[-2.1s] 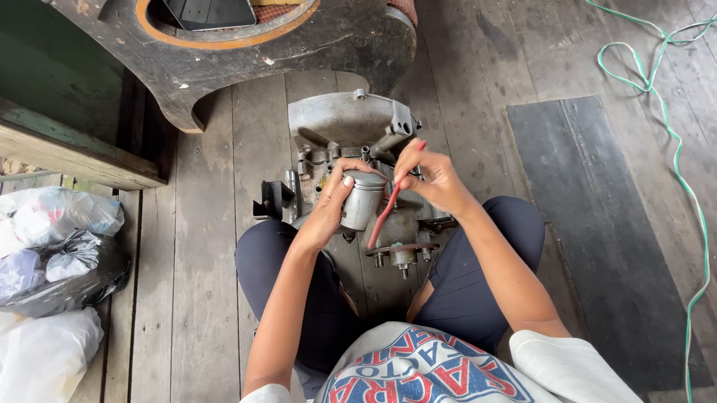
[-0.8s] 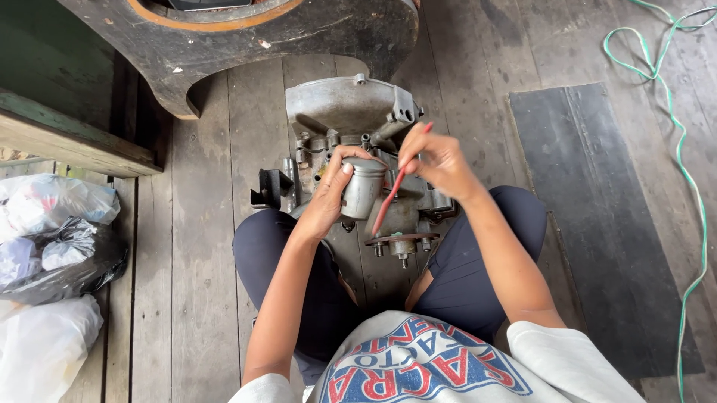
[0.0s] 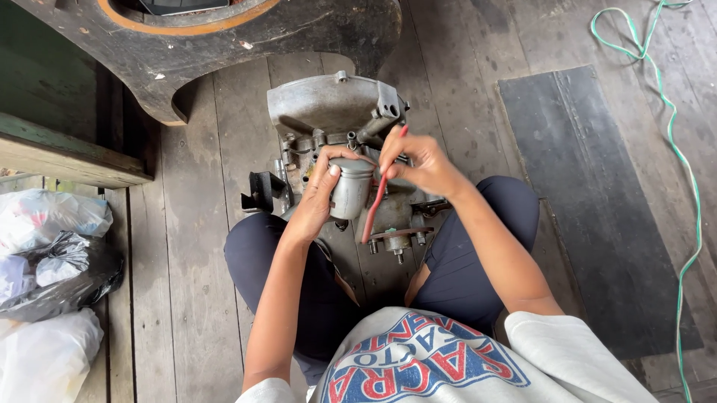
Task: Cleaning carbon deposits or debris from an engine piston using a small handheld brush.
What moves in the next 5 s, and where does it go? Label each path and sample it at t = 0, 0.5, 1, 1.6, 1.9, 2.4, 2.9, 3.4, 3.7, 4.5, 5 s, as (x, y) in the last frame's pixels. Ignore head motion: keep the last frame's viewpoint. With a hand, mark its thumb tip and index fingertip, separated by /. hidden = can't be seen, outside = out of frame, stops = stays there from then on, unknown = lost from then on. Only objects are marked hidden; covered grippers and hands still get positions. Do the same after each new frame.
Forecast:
small red-handled brush: (381, 190) (391, 158) (402, 157) (383, 180) (387, 180) (376, 191) (387, 179) (393, 155) (383, 183) (391, 183) (406, 151)
right hand: (384, 175)/(383, 173) (401, 139)/(398, 139) (409, 140)/(407, 139) (387, 164)/(388, 162) (390, 160)/(390, 159) (380, 177)/(379, 176) (391, 162)/(395, 159) (400, 137)/(402, 138) (387, 165)/(386, 163) (394, 173)/(397, 169) (416, 134)/(417, 134)

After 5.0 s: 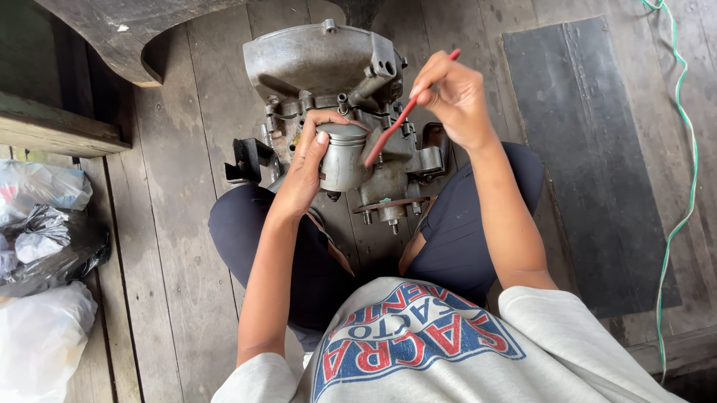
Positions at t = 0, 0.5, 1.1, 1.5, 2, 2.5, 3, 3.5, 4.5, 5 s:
small red-handled brush: (403, 115) (399, 118) (376, 152) (371, 155) (382, 133) (392, 117) (386, 126) (373, 152) (386, 125) (382, 121)
left hand: (323, 136)/(344, 126) (320, 137)/(341, 128) (322, 134)/(339, 126) (320, 134)/(338, 125) (317, 136)/(338, 124) (317, 137)/(338, 125) (317, 136)/(339, 126) (319, 144)/(341, 132) (341, 206)/(334, 134) (365, 197)/(324, 133)
right hand: (414, 96)/(415, 95) (410, 100)/(409, 99) (381, 134)/(383, 131) (374, 141)/(376, 136) (391, 113)/(389, 113) (404, 93)/(402, 95) (391, 104)/(397, 104) (376, 130)/(377, 130) (395, 103)/(395, 103) (392, 96)/(392, 98)

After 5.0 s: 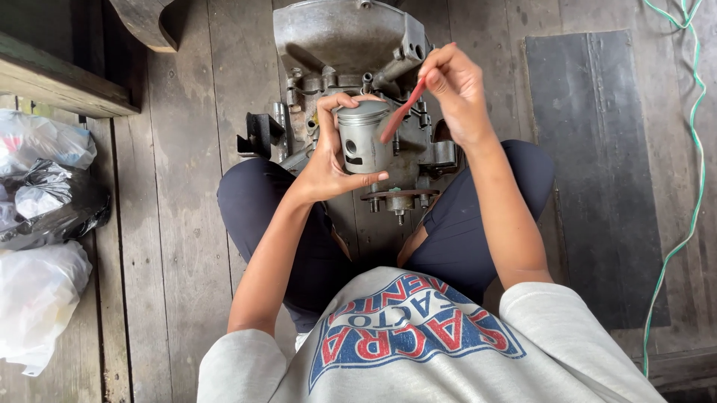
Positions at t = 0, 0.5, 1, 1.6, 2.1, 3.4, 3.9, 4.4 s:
silver metal piston: (365, 138) (353, 142) (343, 44) (355, 45) (379, 62) (375, 75) outside (367, 29)
small red-handled brush: (410, 101) (417, 107) (394, 58) (420, 22) (424, 74) (449, 47) outside (424, 30)
left hand: (384, 177)/(353, 105) (380, 184)/(333, 115) (383, 76)/(322, 8) (388, 81)/(344, 18) (407, 90)/(368, 30) (403, 118)/(369, 40) (392, 58)/outside (397, 77)/outside
right hand: (425, 75)/(423, 78) (436, 86)/(430, 92) (404, 31)/(405, 37) outside/(436, 2) (430, 48)/(434, 59) (463, 15)/(466, 28) outside (431, 19)/(424, 12)

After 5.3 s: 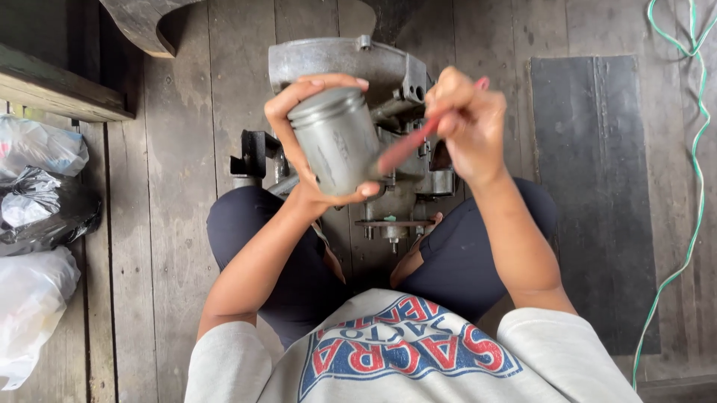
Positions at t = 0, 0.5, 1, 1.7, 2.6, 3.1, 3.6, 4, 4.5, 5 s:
silver metal piston: (337, 142) (345, 146) (352, 151) (366, 152) (366, 167) (366, 156) (353, 148) (359, 159) (365, 165) (367, 162)
small red-handled brush: (426, 131) (430, 98) (414, 149) (416, 140) (429, 145) (443, 99) (411, 145) (409, 160) (422, 139) (434, 104)
left hand: (379, 184)/(317, 88) (391, 178)/(325, 95) (397, 186)/(338, 96) (413, 186)/(356, 101) (414, 207)/(363, 117) (405, 196)/(358, 102) (397, 179)/(342, 96) (410, 176)/(357, 112) (407, 206)/(362, 117) (410, 198)/(361, 115)
right hand: (444, 126)/(433, 119) (448, 95)/(437, 87) (429, 143)/(416, 141) (431, 127)/(419, 130) (438, 120)/(432, 118) (464, 81)/(469, 55) (422, 121)/(429, 120) (419, 134)/(423, 125) (437, 112)/(436, 103) (446, 82)/(452, 81)

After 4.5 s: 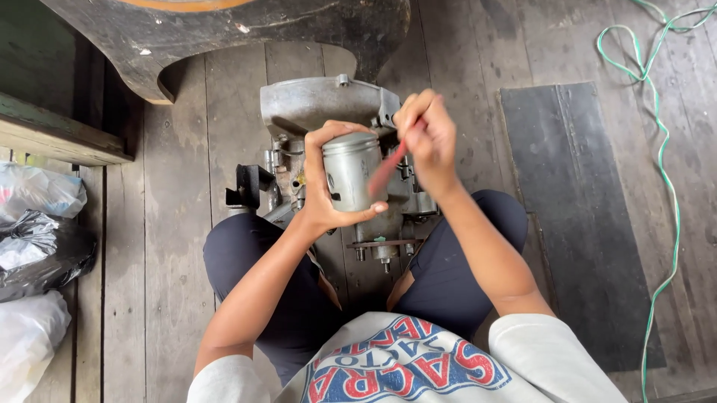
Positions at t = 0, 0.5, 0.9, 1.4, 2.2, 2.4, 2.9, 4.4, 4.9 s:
small red-handled brush: (399, 153) (406, 126) (406, 125) (389, 167) (384, 168) (404, 124) (391, 160) (394, 154) (396, 150)
left hand: (390, 205)/(348, 134) (392, 198)/(347, 132) (392, 199)/(346, 132) (387, 192)/(341, 133) stops
right hand: (408, 129)/(407, 125) (413, 108)/(419, 108) (415, 107)/(418, 108) (392, 144)/(399, 141) (386, 143)/(397, 140) (416, 102)/(423, 105) (394, 137)/(404, 138) (399, 130)/(410, 134) (403, 126)/(412, 134)

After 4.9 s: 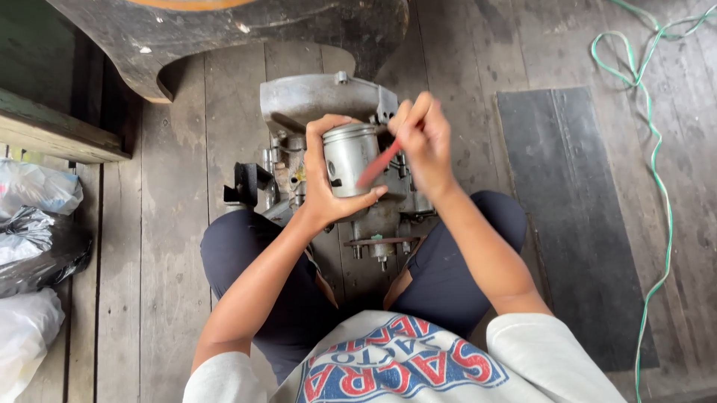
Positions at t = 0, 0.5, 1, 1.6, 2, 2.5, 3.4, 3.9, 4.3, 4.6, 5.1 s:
silver metal piston: (352, 160) (354, 164) (350, 160) (359, 159) (359, 159) (355, 163) (349, 177) (342, 168) stops
small red-handled brush: (394, 148) (407, 123) (388, 158) (396, 133) (399, 130) (398, 148) (387, 176) (399, 137) (400, 131) (382, 159) (399, 133)
left hand: (384, 187)/(343, 123) (384, 193)/(348, 129) (384, 190)/(344, 125) (392, 181)/(352, 122) (389, 182)/(348, 126) (386, 193)/(349, 127) (384, 212)/(349, 140) (380, 196)/(338, 133) (378, 197)/(335, 134) (377, 199)/(333, 133) (378, 206)/(334, 135)
right hand: (401, 124)/(410, 133) (423, 102)/(431, 110) (394, 135)/(402, 136) (404, 117)/(414, 117) (409, 112)/(418, 118) (405, 134)/(416, 133) (383, 156)/(398, 154) (409, 118)/(418, 120) (409, 108)/(419, 112) (389, 137)/(395, 139) (405, 121)/(415, 113)

